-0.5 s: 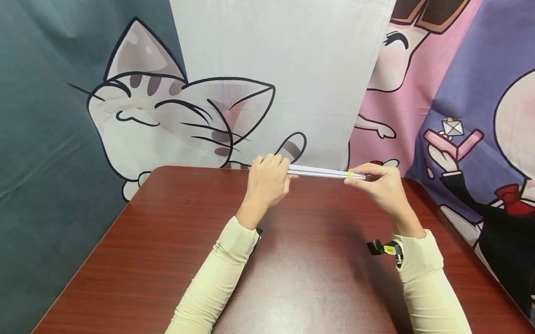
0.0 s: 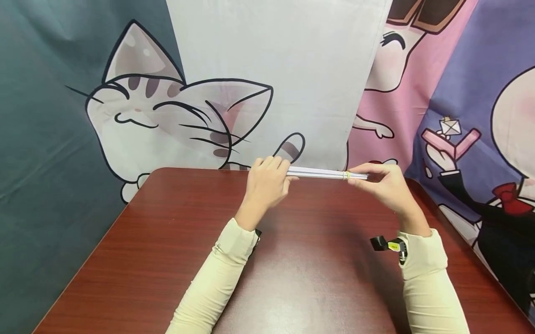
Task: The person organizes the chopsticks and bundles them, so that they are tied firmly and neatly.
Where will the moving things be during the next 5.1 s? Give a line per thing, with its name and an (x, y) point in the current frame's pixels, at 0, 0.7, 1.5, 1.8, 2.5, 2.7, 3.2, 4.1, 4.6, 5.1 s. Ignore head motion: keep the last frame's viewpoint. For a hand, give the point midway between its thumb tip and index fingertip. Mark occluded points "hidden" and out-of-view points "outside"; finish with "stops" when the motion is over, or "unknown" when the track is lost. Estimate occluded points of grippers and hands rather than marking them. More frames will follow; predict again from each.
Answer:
yellow rubber band: (346, 175) (343, 179) (339, 171) (334, 169) (342, 168) (337, 166) (333, 166) (331, 169) stops
left hand: (286, 173) (288, 175) (290, 170) (288, 168) (292, 167) (289, 166) (291, 166) (295, 170) stops
right hand: (349, 179) (339, 184) (333, 174) (335, 172) (332, 169) (340, 169) (334, 169) (331, 172) (331, 168) (341, 170)

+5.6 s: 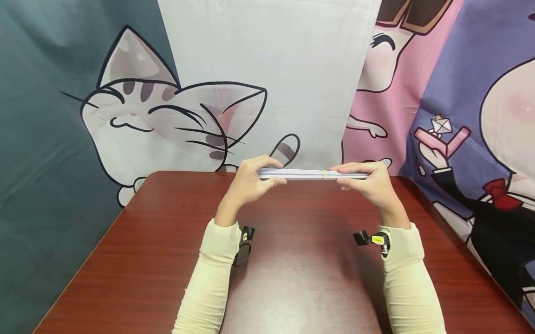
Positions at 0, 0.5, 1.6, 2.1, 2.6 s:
bundle of white chopsticks with yellow band: (313, 174) (314, 171) (300, 172) (297, 184) (296, 191)
yellow rubber band: (324, 174) (327, 172) (308, 172) (304, 184) (303, 192)
left hand: (284, 175) (285, 169) (260, 166) (263, 179) (265, 188)
right hand: (337, 177) (341, 176) (334, 172) (330, 184) (328, 192)

